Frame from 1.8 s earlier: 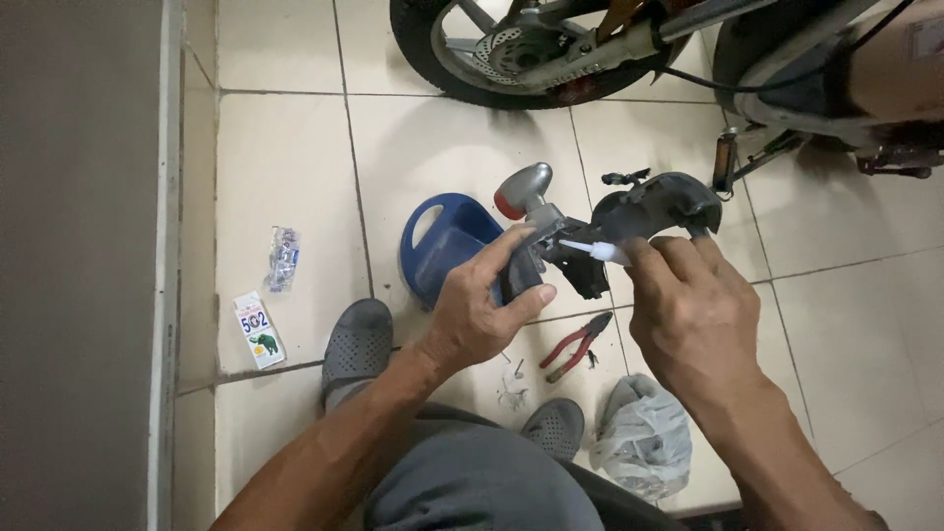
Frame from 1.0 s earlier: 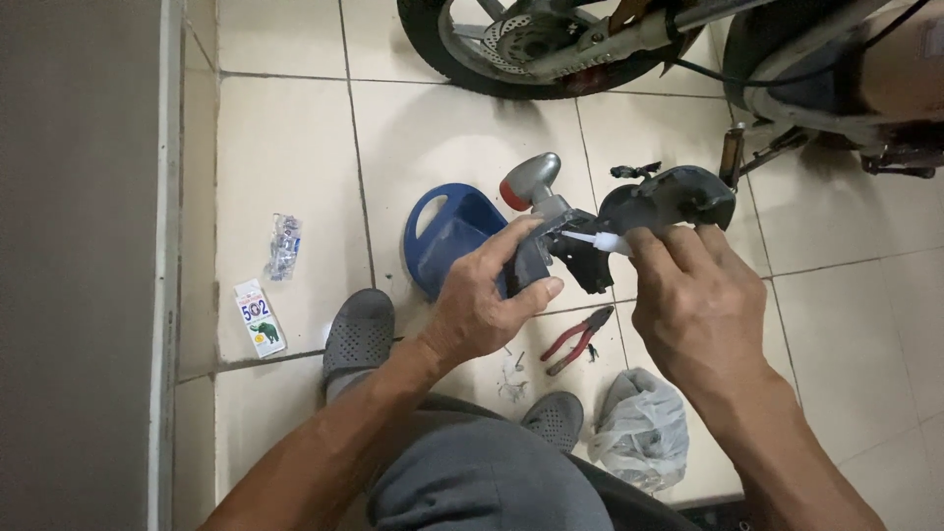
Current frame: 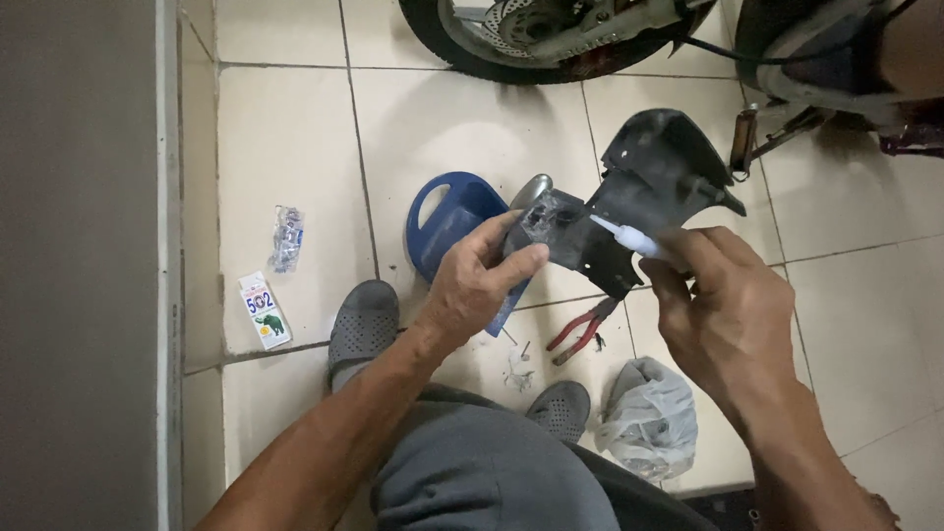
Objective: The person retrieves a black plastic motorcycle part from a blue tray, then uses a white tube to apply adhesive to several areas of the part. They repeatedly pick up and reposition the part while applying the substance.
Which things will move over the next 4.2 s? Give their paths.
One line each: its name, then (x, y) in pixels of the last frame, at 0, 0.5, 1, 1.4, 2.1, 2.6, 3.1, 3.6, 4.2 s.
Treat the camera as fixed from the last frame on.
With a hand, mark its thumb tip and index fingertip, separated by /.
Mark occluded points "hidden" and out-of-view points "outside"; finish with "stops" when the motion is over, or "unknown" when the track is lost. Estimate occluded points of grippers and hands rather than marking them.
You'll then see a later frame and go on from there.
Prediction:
black plastic motorcycle cover: (622, 207) (620, 205) (618, 202) (615, 196) (578, 158) (553, 149) (540, 161) (561, 167) (621, 194)
white glue tube: (636, 240) (663, 253) (711, 277) (722, 289) (585, 306) (577, 282) (576, 277) stops
left hand: (540, 250)/(539, 216) (535, 243)/(533, 217) (536, 238)/(531, 217) (524, 231)/(531, 218) (461, 197)/(488, 194) (461, 181)/(490, 184) (454, 196)/(474, 200) (480, 210)/(499, 212) (545, 257)/(553, 249)
right hand: (656, 267)/(648, 240) (664, 275)/(670, 252) (696, 291)/(712, 270) (699, 293)/(712, 287) (573, 312)/(578, 303) (578, 284)/(579, 274) (574, 281)/(580, 268) (577, 268)/(603, 234) (634, 241)/(627, 219)

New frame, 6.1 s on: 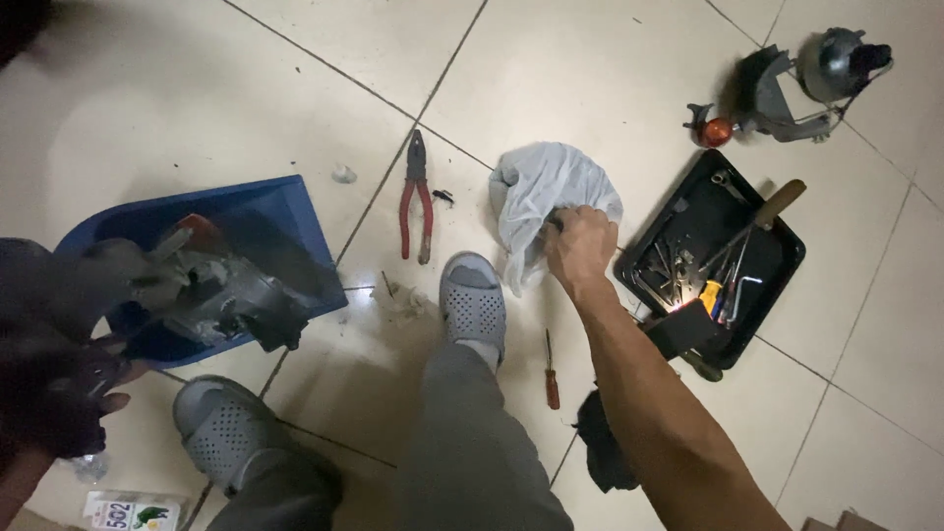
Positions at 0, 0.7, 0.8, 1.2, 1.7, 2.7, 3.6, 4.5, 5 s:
black plastic motorcycle cover: hidden hidden outside (0, 342) outside outside outside outside outside
right hand: (551, 228)/(559, 222) (562, 223)/(561, 227) (566, 228)/(566, 225) (467, 243)/(470, 232) (123, 330)/(116, 335) (168, 297)/(169, 292) (138, 341)/(143, 342) (148, 349)/(148, 343) (149, 336)/(128, 336)

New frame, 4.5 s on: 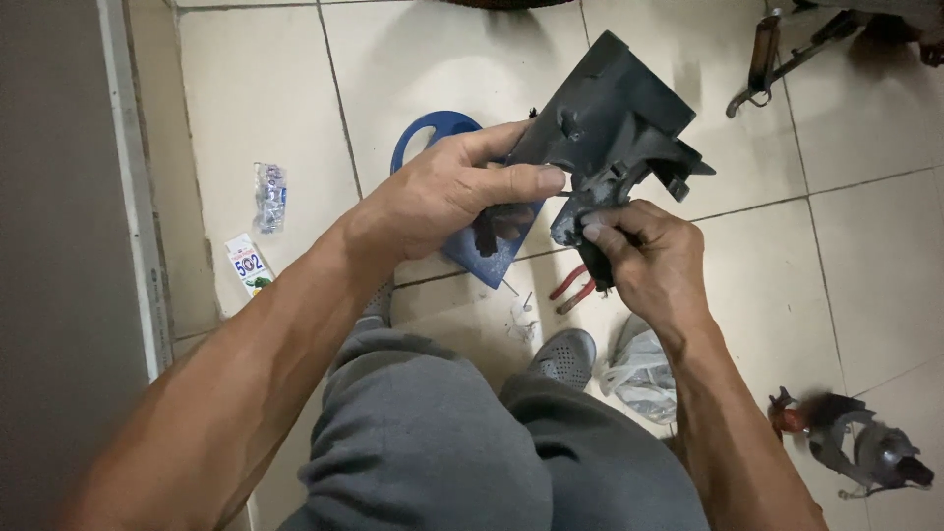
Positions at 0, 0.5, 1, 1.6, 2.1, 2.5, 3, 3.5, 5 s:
black plastic motorcycle cover: (605, 148) (612, 150) (618, 150) (617, 153) (613, 150) (616, 150) (617, 157) (614, 157) (622, 173)
left hand: (565, 188)/(568, 136) (573, 188)/(573, 137) (579, 189)/(582, 138) (578, 192)/(580, 139) (574, 192)/(576, 137) (577, 188)/(580, 139) (581, 195)/(581, 143) (578, 192)/(578, 142) (588, 208)/(591, 158)
right hand: (588, 226)/(588, 223) (602, 223)/(600, 215) (616, 239)/(594, 234) (618, 251)/(586, 240) (626, 254)/(590, 240) (624, 256)/(582, 245) (623, 258)/(581, 252) (627, 263)/(579, 251) (578, 241)/(602, 239)

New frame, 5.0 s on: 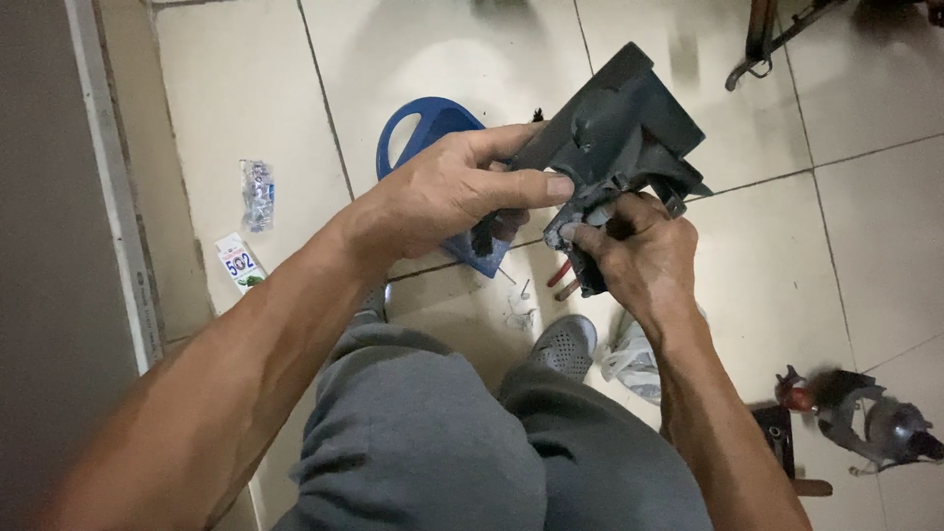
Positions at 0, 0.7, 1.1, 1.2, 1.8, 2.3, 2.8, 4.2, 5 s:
black plastic motorcycle cover: (608, 155) (594, 139) (585, 142) (572, 142) (489, 91) (489, 87) (450, 61) (858, 179) (842, 184)
white glue tube: hidden hidden hidden hidden (579, 199) (579, 199) (588, 195) (770, 282) (740, 284)
left hand: (571, 193)/(576, 140) (555, 182)/(558, 122) (547, 181)/(544, 125) (529, 178)/(538, 124) (439, 108)/(445, 79) (446, 124)/(446, 103) (413, 105)/(418, 86) (751, 239)/(743, 132) (739, 247)/(729, 136)
right hand: (571, 227)/(596, 224) (598, 256)/(568, 236) (580, 235)/(573, 232) (572, 223)/(576, 228) (523, 308)/(505, 300) (571, 218)/(591, 220) (576, 205)/(576, 213) (798, 266)/(791, 245) (800, 267)/(772, 256)

